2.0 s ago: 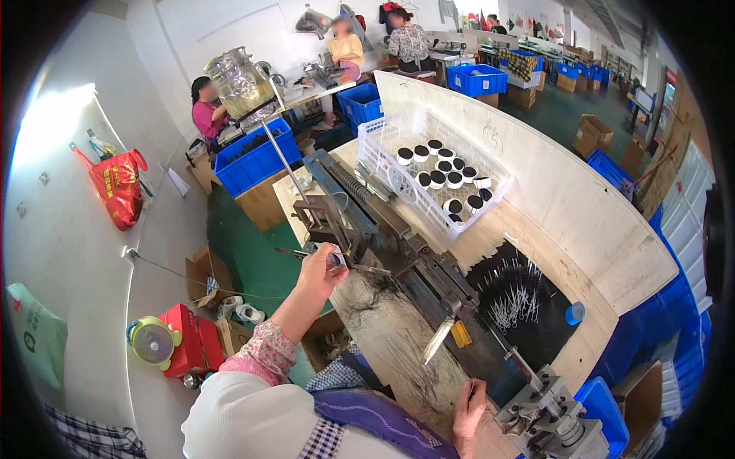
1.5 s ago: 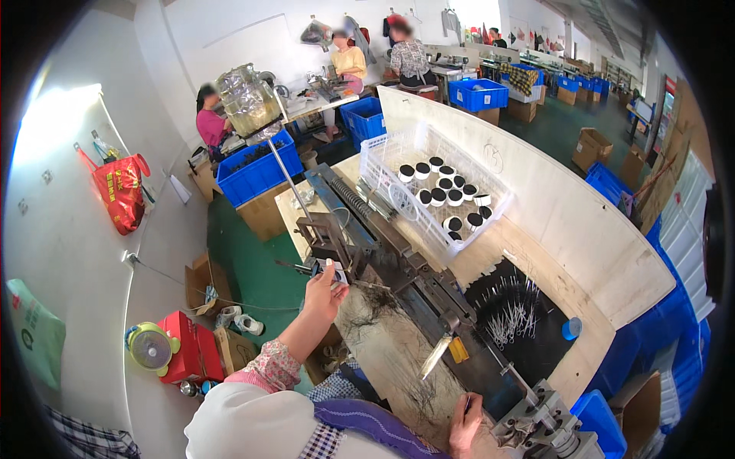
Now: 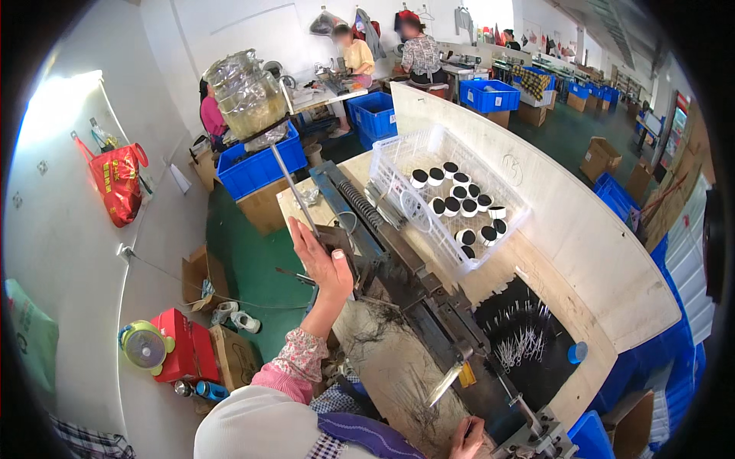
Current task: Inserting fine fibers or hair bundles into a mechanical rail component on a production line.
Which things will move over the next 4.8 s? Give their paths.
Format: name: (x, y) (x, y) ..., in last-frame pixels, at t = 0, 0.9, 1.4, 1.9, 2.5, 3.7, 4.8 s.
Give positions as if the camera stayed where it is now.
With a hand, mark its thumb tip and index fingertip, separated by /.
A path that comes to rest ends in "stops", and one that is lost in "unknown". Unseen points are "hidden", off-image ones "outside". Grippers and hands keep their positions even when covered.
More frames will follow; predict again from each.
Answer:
flat gray metal comb: (469, 430) (467, 428) (466, 428) (470, 429) (487, 445) hidden hidden
left hand: (335, 249)/(298, 221) (318, 235)/(316, 217) (317, 232)/(321, 218) (329, 302)/(296, 273) (337, 327)/(328, 295) (402, 393)/(381, 402) (465, 380)/(480, 366)
right hand: (464, 423)/(468, 416) (462, 421)/(466, 415) (463, 421)/(467, 415) (468, 420)/(469, 421) (478, 431)/(481, 432) (526, 366)/(526, 358) (497, 362)/(494, 353)

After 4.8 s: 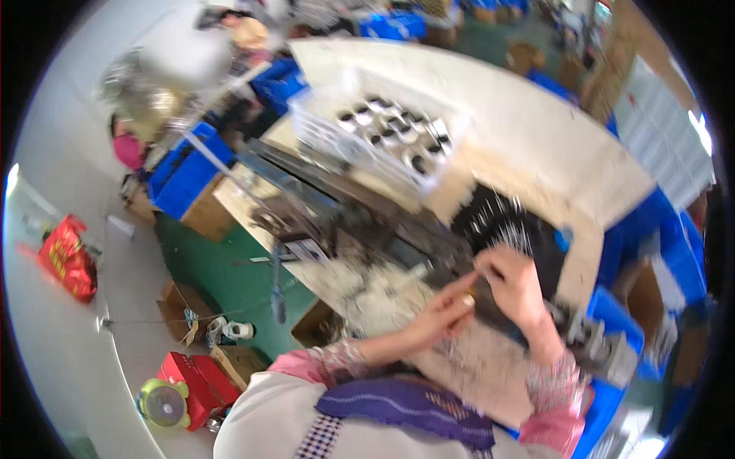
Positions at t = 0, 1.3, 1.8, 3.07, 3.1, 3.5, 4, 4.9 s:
flat gray metal comb: hidden (517, 292) (510, 291) (501, 282) (502, 283) (508, 280) (505, 283) (467, 275)
silver lever handle: (408, 279) (408, 279) (408, 279) (408, 279) (408, 279) (408, 279) (408, 279) (386, 277)
thin metal wire pin: (488, 270) (495, 259) (487, 261) (481, 250) (481, 250) (487, 256) (480, 259) (465, 283)
left hand: (462, 302)/(469, 282) (498, 268)/(502, 272) (495, 269)/(501, 272) (485, 256)/(491, 259) (483, 255)/(490, 257) (480, 252)/(488, 250) (473, 263)/(478, 245) (393, 257)/(399, 287)
right hand: (485, 272)/(479, 265) (521, 284)/(521, 271) (514, 295)/(512, 281) (503, 279)/(499, 262) (503, 279)/(498, 261) (496, 270)/(495, 257) (489, 270)/(488, 262) (476, 278)/(470, 274)

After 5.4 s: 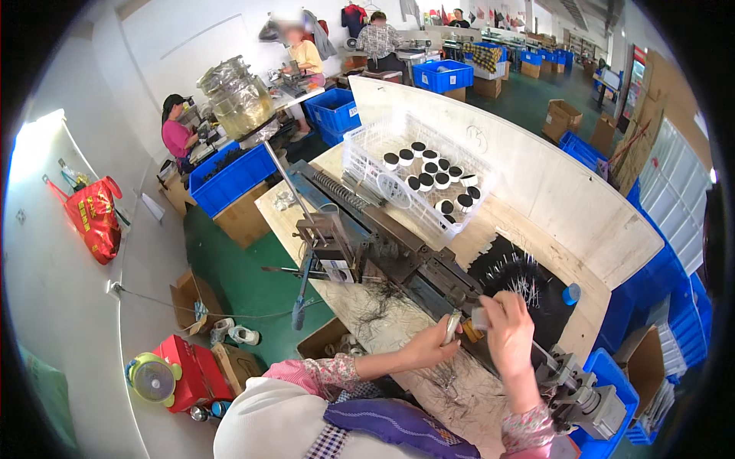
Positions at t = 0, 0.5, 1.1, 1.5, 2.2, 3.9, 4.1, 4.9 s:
flat gray metal comb: (480, 318) (417, 371) (457, 394) hidden hidden hidden hidden (475, 372)
left hand: (457, 344)/(455, 328) (450, 347)/(462, 330) (424, 330)/(431, 315) outside/(98, 294) unknown
right hand: (491, 319)/(486, 306) (424, 364)/(417, 347) (449, 374)/(449, 361) (641, 391)/(634, 377) outside unknown

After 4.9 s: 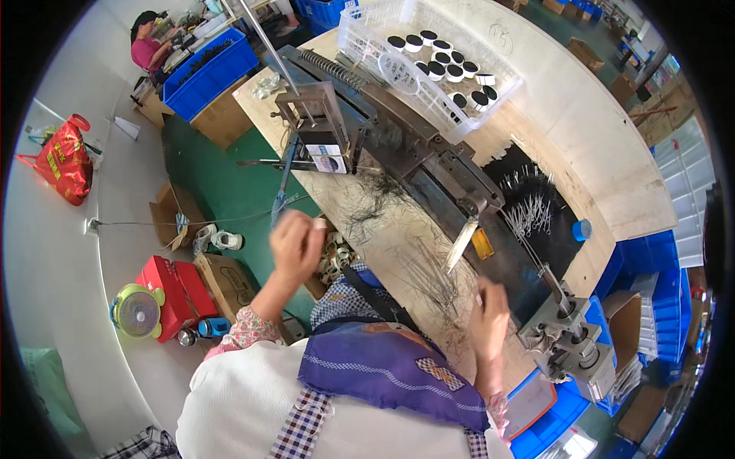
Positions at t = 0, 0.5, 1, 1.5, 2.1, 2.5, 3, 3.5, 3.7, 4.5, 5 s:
flat gray metal comb: (479, 297) (507, 257) (498, 259) (511, 248) (529, 232) (541, 220) (532, 220) (522, 220) (525, 221) (520, 227) (523, 215)
yellow rectangular block: (482, 243) (499, 260) (497, 263) (504, 251) (514, 231) (526, 239) (511, 209) (515, 218) (516, 221) stops
left hand: (318, 220)/(309, 228) (357, 213)/(352, 202) (369, 178)/(374, 189) (527, 257)/(521, 274) (512, 235)/(512, 254) (512, 229)/(521, 248) (481, 196)/(522, 217) (479, 200)/(511, 236) (474, 197)/(514, 225) (484, 196)/(520, 229) (474, 196)/(514, 223)
right hand: (475, 303)/(477, 283) (504, 263)/(511, 261) (498, 270)/(507, 267) (493, 281)/(504, 277) (527, 236)/(521, 225) (530, 235)/(522, 227) (525, 253)/(525, 222) (537, 236)/(537, 222) (540, 238)/(541, 225) (535, 245)/(533, 235) (539, 232)/(537, 222)

